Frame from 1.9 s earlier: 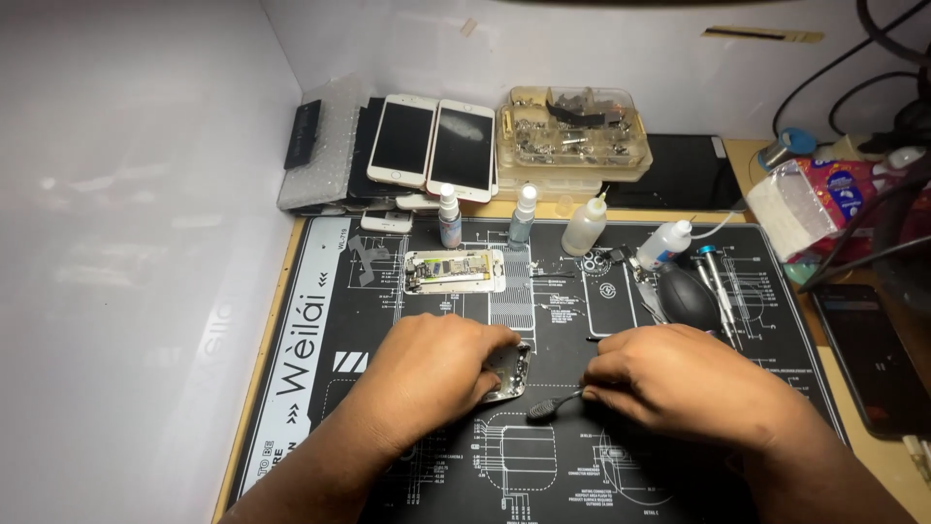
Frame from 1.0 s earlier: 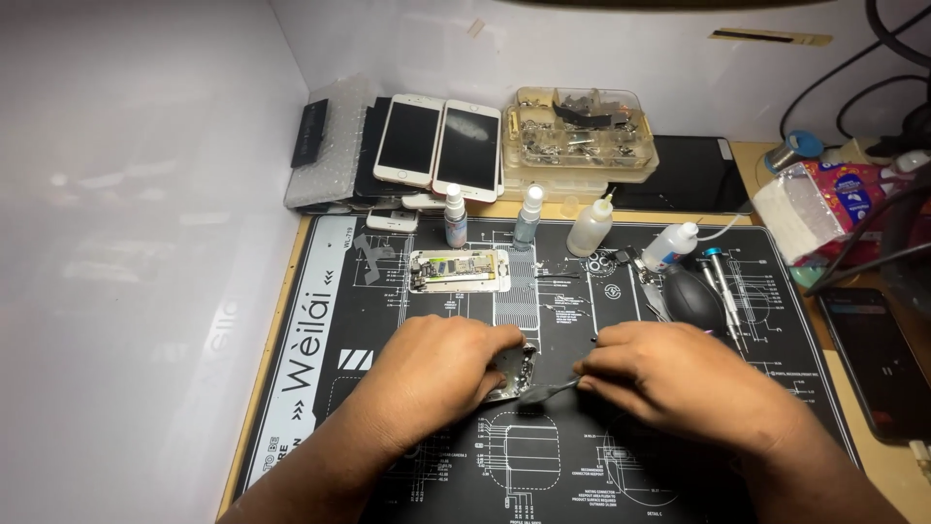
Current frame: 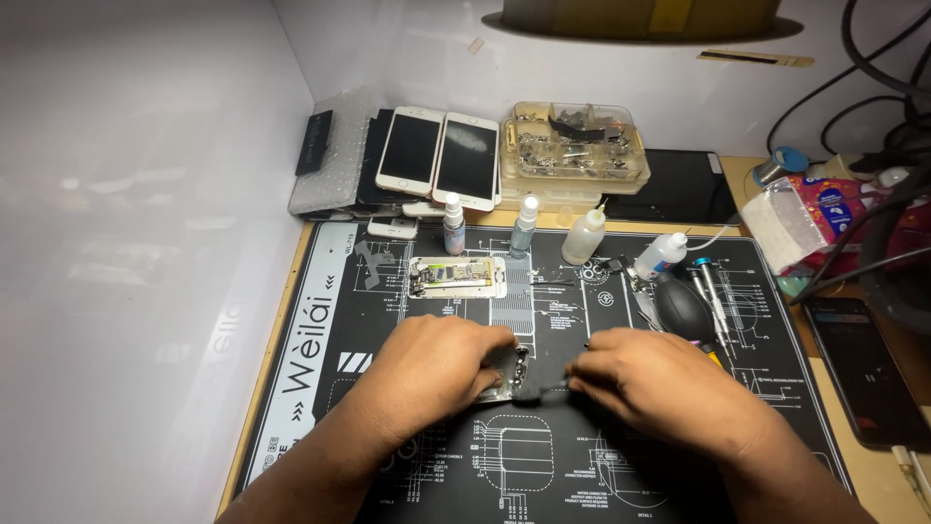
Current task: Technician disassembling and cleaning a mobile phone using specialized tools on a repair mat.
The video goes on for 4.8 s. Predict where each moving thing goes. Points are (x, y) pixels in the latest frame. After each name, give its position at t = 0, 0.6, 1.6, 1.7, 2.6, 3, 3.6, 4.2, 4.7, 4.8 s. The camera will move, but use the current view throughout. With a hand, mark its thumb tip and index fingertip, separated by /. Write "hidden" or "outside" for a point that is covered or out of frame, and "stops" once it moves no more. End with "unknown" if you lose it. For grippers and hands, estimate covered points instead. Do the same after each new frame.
toothbrush with gray head and purple handle: (566, 384) (569, 409) (573, 350) (578, 340) (575, 358) (571, 350) (566, 357) (569, 366) (568, 362) (573, 347)
left hand: (497, 375)/(501, 352) (495, 375)/(496, 355) (494, 381)/(494, 353) (494, 381)/(492, 355) (490, 379)/(493, 355) (490, 379)/(489, 361) (491, 379)/(477, 371) (491, 385)/(485, 370) stops
right hand: (574, 399)/(582, 399) (573, 404)/(584, 403) (579, 358)/(582, 345) (584, 357)/(581, 341) (582, 364)/(593, 355) (578, 362)/(588, 354) (591, 366)/(598, 366) (583, 385)/(607, 386) (576, 373)/(598, 374) (577, 359)/(594, 354)

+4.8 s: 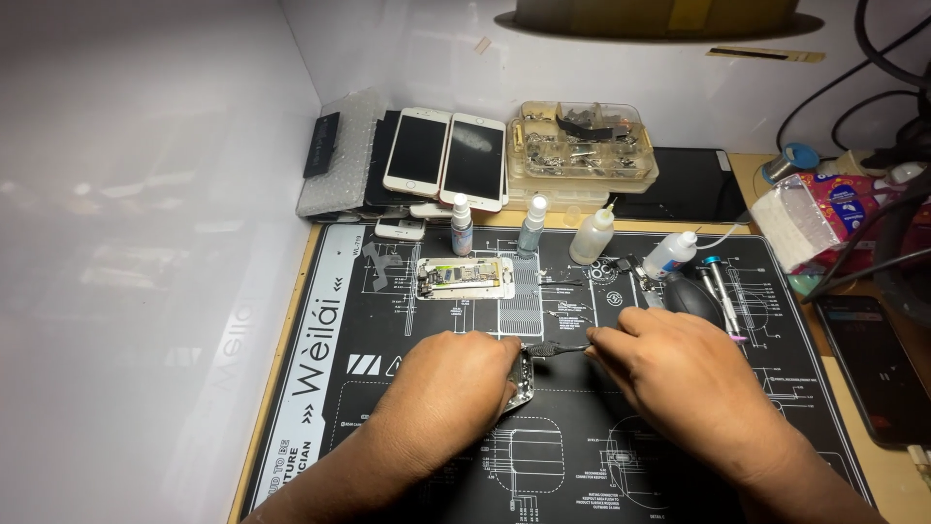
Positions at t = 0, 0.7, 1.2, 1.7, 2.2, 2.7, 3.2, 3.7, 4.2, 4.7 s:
silver phone housing: (518, 383) (512, 377) (507, 336) (518, 362) (532, 370) (540, 370) stops
toothbrush with gray head and purple handle: (585, 348) (598, 324) (626, 306) (608, 354) (627, 388) (651, 381) (665, 380) (665, 382) (655, 380) (637, 370)
left hand: (503, 385)/(498, 368) (508, 381)/(499, 360) (505, 343)/(499, 334) (492, 365)/(525, 368) (499, 373)/(558, 363) (505, 378)/(562, 362) stops
right hand: (589, 360)/(605, 355) (608, 337)/(605, 325) (637, 325)/(617, 307) (604, 361)/(610, 358) (621, 395)/(671, 411) (645, 385)/(687, 405) (654, 387)/(692, 405) (656, 390)/(687, 402) (644, 392)/(652, 380) (629, 382)/(639, 375)

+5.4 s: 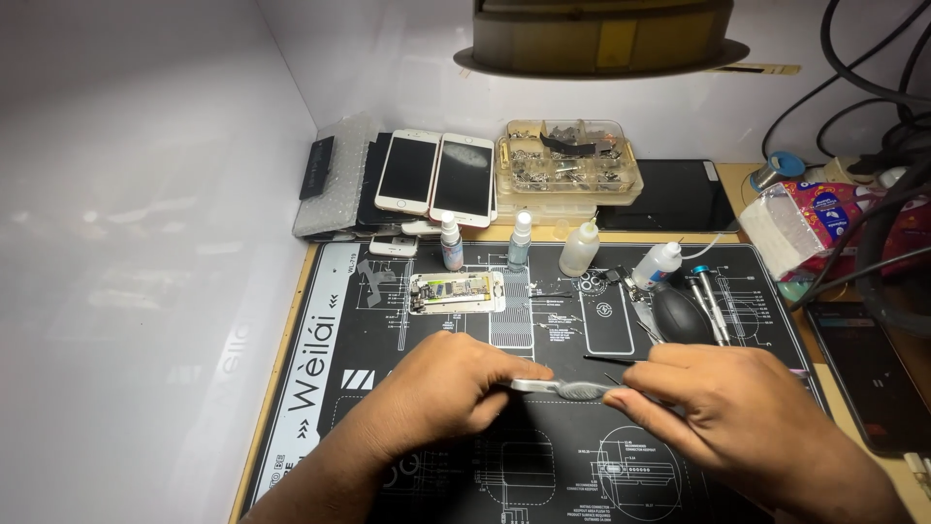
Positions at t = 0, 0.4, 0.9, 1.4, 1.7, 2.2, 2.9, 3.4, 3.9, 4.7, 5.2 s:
silver phone housing: (529, 387) (530, 388) (532, 386) (525, 380) (523, 379) (521, 375) (517, 371) (514, 369) (511, 373) (517, 367) (515, 363)
toothbrush with gray head and purple handle: (623, 389) (624, 391) (634, 387) (614, 379) (611, 376) (608, 376) (604, 360) (597, 364) (583, 370) (601, 395) (588, 371)
left hand: (496, 398)/(550, 378) (498, 399)/(552, 378) (494, 397)/(550, 377) (493, 392)/(551, 372) (495, 392)/(549, 372) (492, 386)/(550, 368) (487, 383)/(543, 363) (486, 380)/(543, 363) (489, 384)/(538, 376) (484, 376)/(541, 361) (497, 367)/(543, 356)
right hand: (621, 399)/(655, 410) (626, 400)/(661, 412) (630, 394)/(667, 409) (612, 393)/(632, 398) (603, 389)/(631, 403) (599, 383)/(615, 399) (605, 362)/(604, 374) (594, 366)/(595, 373) (581, 378)/(575, 371) (599, 390)/(644, 410) (588, 380)/(624, 399)

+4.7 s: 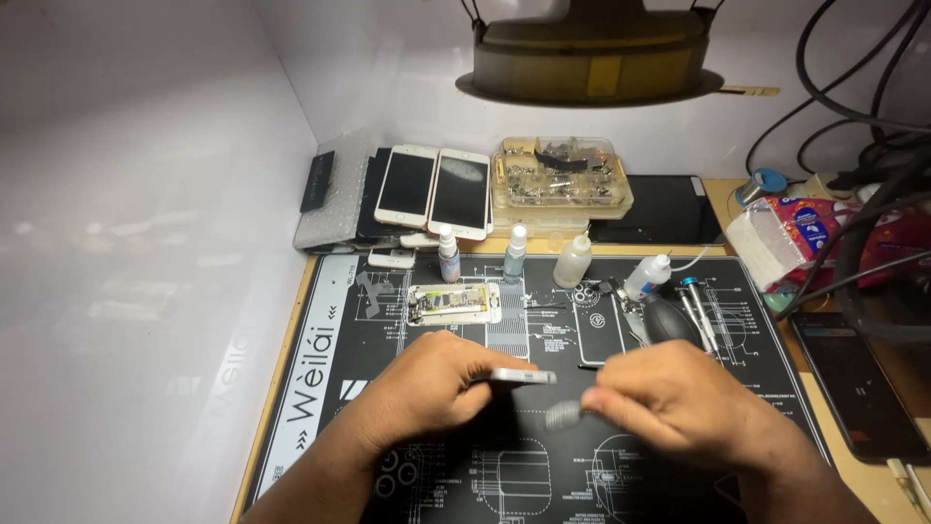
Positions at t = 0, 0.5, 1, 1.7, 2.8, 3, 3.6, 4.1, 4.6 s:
silver phone housing: (512, 378) (510, 374) (510, 372) (513, 368) (463, 378) (443, 343) (460, 358) (467, 360) (482, 369)
toothbrush with gray head and purple handle: (594, 405) (581, 382) (584, 360) (561, 394) (764, 376) (778, 358) (549, 478) (581, 404) (643, 391)
left hand: (480, 388)/(536, 372) (493, 378)/(537, 368) (492, 380)/(535, 375) (491, 379)/(513, 381) (474, 370)/(502, 350) (459, 333)/(472, 319) (465, 353)/(487, 338) (470, 362)/(498, 335) (484, 375)/(511, 343)
right hand: (591, 400)/(635, 419) (581, 391)/(616, 409) (584, 366)/(601, 390) (559, 394)/(596, 408) (766, 386)/(764, 357) (770, 378)/(768, 345) (589, 500)/(547, 451) (585, 448)/(593, 454) unknown

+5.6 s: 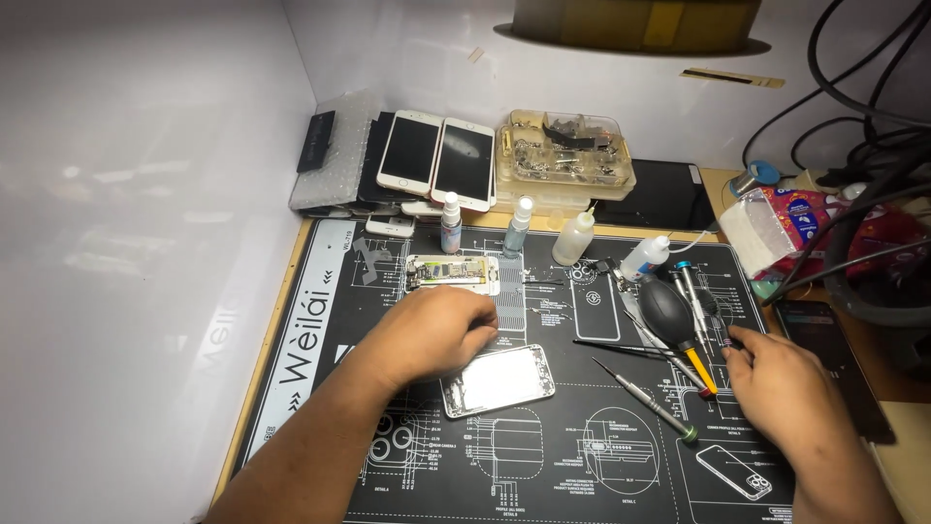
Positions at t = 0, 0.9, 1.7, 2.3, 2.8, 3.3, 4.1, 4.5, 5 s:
silver phone housing: (498, 381) (498, 381) (498, 381) (513, 368) (511, 369) (511, 383) (499, 420) stops
toothbrush with gray head and purple handle: (732, 346) (755, 344) stops
small black flex cable component: (608, 271) (608, 271) (608, 271) (608, 271) (608, 271) (608, 271) (607, 274) (607, 279) (586, 302)
left hand: (491, 333)/(485, 337) (493, 341)/(499, 336) (477, 297)/(488, 282) (494, 352)/(499, 339) (488, 347)/(496, 337) (495, 347)/(503, 322) (493, 357)/(490, 356) (493, 355)/(490, 356) (488, 359)/(478, 363)
right hand: (733, 349)/(736, 331) (583, 320)/(603, 335) (624, 316)/(612, 312) (628, 345)/(626, 342) (638, 327)/(632, 321) (626, 300)/(634, 296) (609, 288)/(628, 301) (629, 290)/(636, 300) (599, 313)/(601, 321)

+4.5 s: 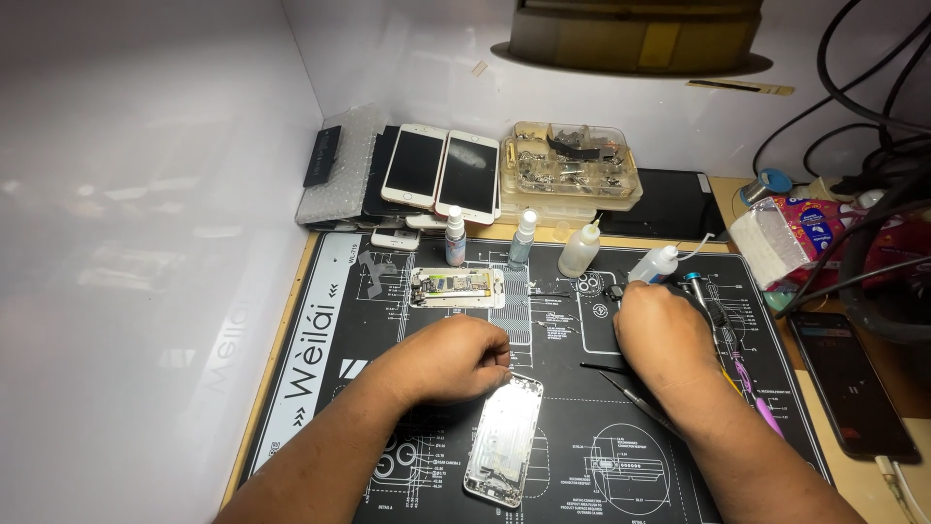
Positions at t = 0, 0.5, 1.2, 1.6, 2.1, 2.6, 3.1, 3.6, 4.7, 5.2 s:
silver phone housing: (505, 440) (503, 444) (515, 419) (515, 419) (515, 419) (515, 419) (515, 419) (512, 420) (508, 417) (503, 428)
small black flex cable component: (614, 293) (592, 317) (549, 354) (548, 343) (549, 342) (529, 371) (502, 377) (490, 377) (494, 371) (496, 382)
left hand: (498, 372)/(495, 372) (493, 375)/(483, 379) (534, 370)/(546, 341) (536, 357)/(533, 350) (541, 355)/(528, 355) (512, 390)/(524, 377) (460, 345)/(486, 343) (470, 352)/(483, 359) (484, 371)/(482, 364) (485, 378)/(487, 366)
right hand: (637, 304)/(644, 314) (605, 328)/(608, 336) (563, 375)/(579, 376) (561, 374)/(555, 360) (557, 365)/(555, 357) (543, 381)/(541, 376) (524, 384)/(526, 375) (515, 381)/(518, 371) (511, 372)/(514, 350) unknown

